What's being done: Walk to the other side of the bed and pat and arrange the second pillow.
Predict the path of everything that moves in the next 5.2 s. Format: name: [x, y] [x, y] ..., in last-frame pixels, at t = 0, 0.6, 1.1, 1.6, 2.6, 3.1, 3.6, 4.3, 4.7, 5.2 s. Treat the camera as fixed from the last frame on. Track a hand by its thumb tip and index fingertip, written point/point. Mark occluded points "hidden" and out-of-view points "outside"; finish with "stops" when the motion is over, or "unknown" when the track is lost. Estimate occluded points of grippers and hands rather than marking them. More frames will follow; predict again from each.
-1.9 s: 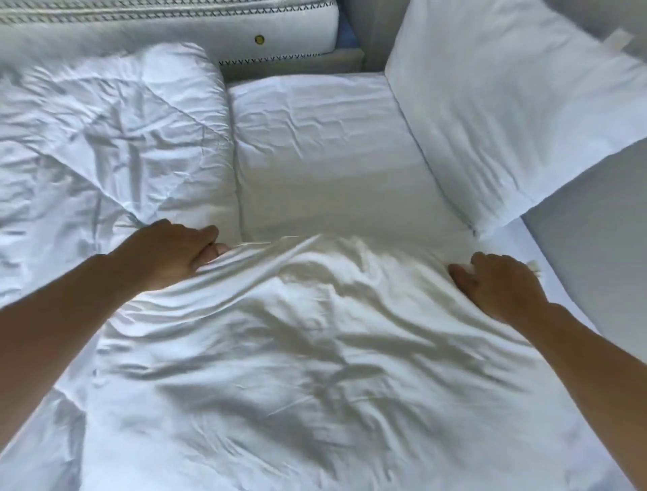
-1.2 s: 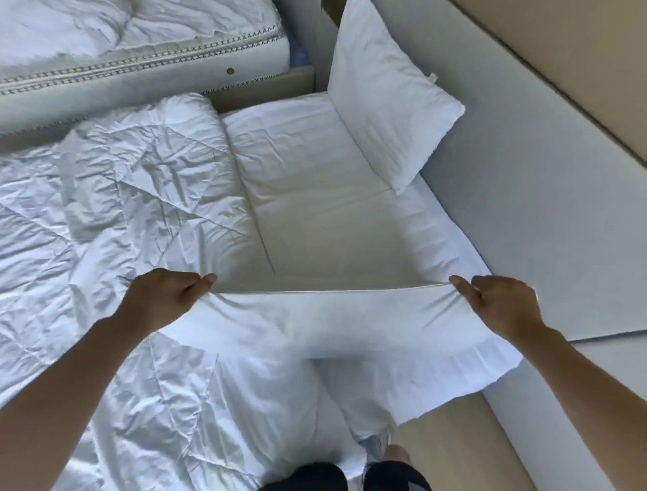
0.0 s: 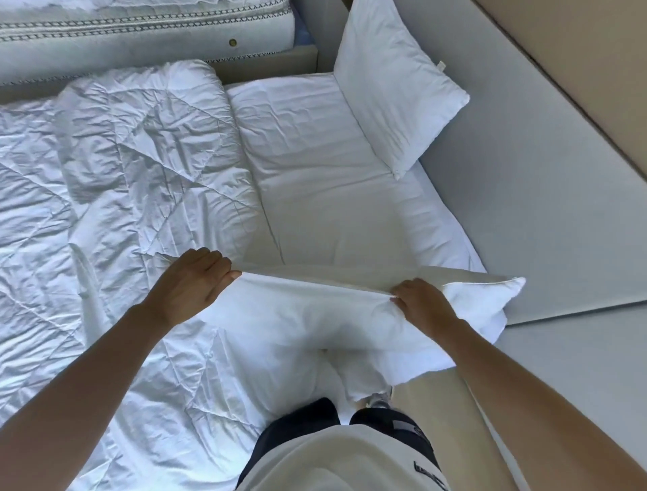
white pillow: [344, 309] [344, 297] [365, 297] [508, 320] hidden hidden hidden [514, 198] [498, 184] [471, 162]
left hand: [236, 265]/[217, 272] [230, 254]/[213, 255] [231, 235]/[198, 240] [350, 170]/[310, 189] unknown
right hand: [399, 305]/[399, 298] [473, 282]/[490, 285] [516, 271]/[541, 300] outside unknown

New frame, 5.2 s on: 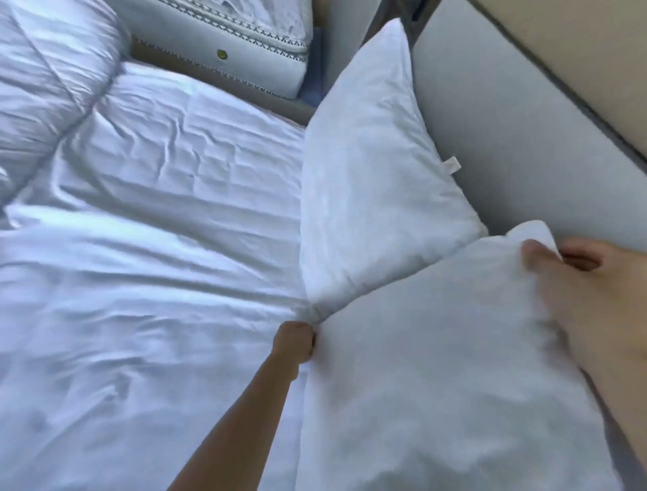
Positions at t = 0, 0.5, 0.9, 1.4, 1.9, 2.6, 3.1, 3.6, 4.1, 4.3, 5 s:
white pillow: [455, 390] [449, 393] [425, 424] [441, 467] outside outside hidden hidden hidden hidden hidden
left hand: [307, 335]/[311, 336] [294, 319]/[298, 329] [351, 349]/[340, 317] [360, 344]/[348, 315] [355, 382]/[347, 340] outside outside unknown
right hand: [527, 240]/[527, 255] [548, 261]/[547, 255] [427, 244]/[465, 203] [411, 345]/[418, 297] [337, 365]/[355, 308] outside unknown

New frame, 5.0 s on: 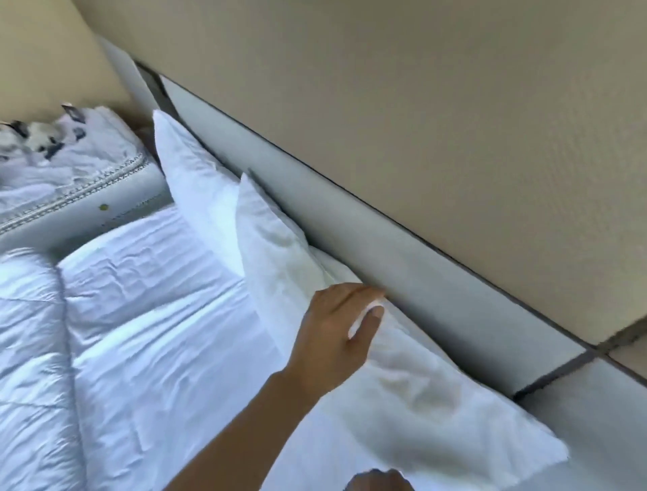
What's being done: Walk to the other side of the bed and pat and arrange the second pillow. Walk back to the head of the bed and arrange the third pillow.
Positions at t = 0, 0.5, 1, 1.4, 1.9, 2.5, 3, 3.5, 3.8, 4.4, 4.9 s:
white pillow: [379, 370] [298, 277] [293, 261] [269, 281] [330, 352] [364, 452] [374, 239] stops
left hand: [373, 305]/[379, 291] [248, 305]/[249, 304] [255, 284]/[256, 285] [246, 308]/[240, 307] [229, 378]/[220, 360] outside unknown

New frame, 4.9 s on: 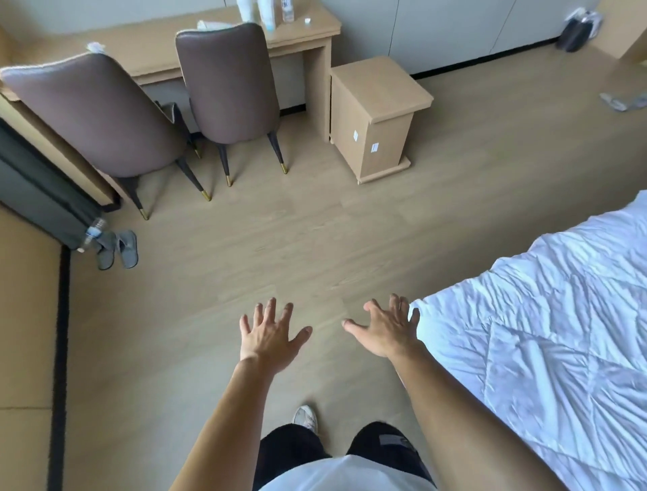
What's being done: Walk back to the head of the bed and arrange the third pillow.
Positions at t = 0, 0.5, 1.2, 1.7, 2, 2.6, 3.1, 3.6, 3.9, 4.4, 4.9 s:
left hand: [310, 325]/[289, 301] [373, 212]/[358, 199] [466, 136]/[458, 130] [524, 106]/[522, 105] [577, 102]/[572, 101] outside outside outside outside outside outside
right hand: [345, 321]/[365, 311] [396, 214]/[413, 220] [482, 148]/[494, 163] [541, 114]/[552, 134] [593, 110]/[603, 130] outside outside outside outside outside outside

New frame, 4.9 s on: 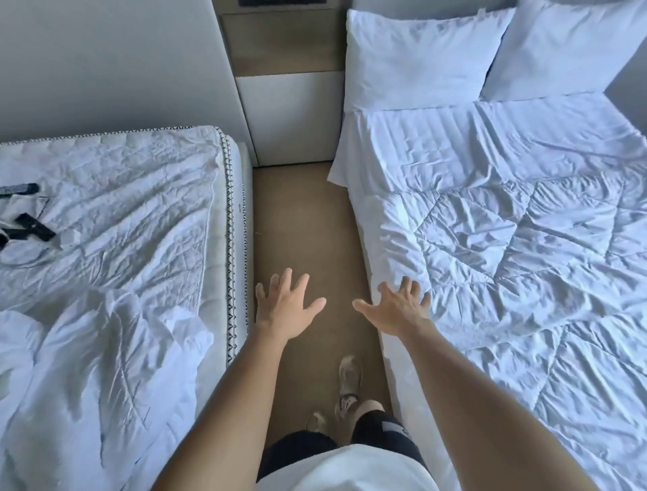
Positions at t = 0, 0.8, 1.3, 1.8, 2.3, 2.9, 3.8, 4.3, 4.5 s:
white pillow with tag: [420, 61] [420, 61] [420, 61] [425, 41] [437, 47] [413, 72] [418, 69] [432, 55] [445, 71]
left hand: [322, 298]/[304, 276] [354, 128]/[343, 120] [356, 58]/[347, 54] [367, 15]/[365, 14] [366, 15]/[365, 14] [366, 9]/[363, 18] outside/[365, 3] outside/[440, 2] [504, 4]/[497, 3]
right hand: [358, 300]/[380, 293] [379, 133]/[397, 140] [378, 64]/[394, 75] [387, 22]/[390, 23] [381, 17]/[382, 17] [462, 27]/[455, 23] [504, 2]/[498, 1] [500, 39]/[502, 39] [478, 90]/[477, 90]

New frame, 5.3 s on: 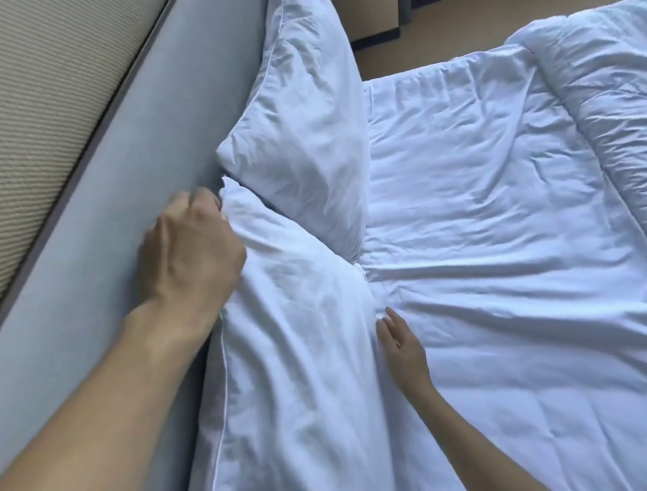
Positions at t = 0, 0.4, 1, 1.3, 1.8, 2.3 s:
white pillow with tag: [293, 370] [279, 457] [289, 392] [256, 357] [280, 451] hidden
left hand: [221, 217]/[209, 207] [384, 474]/[373, 408] [375, 360]/[378, 313] [331, 319]/[329, 277] [351, 461]/[351, 397] outside
right hand: [380, 324]/[384, 309] [356, 469]/[374, 430] [385, 359]/[389, 330] [335, 302]/[345, 282] [347, 461]/[356, 421] unknown

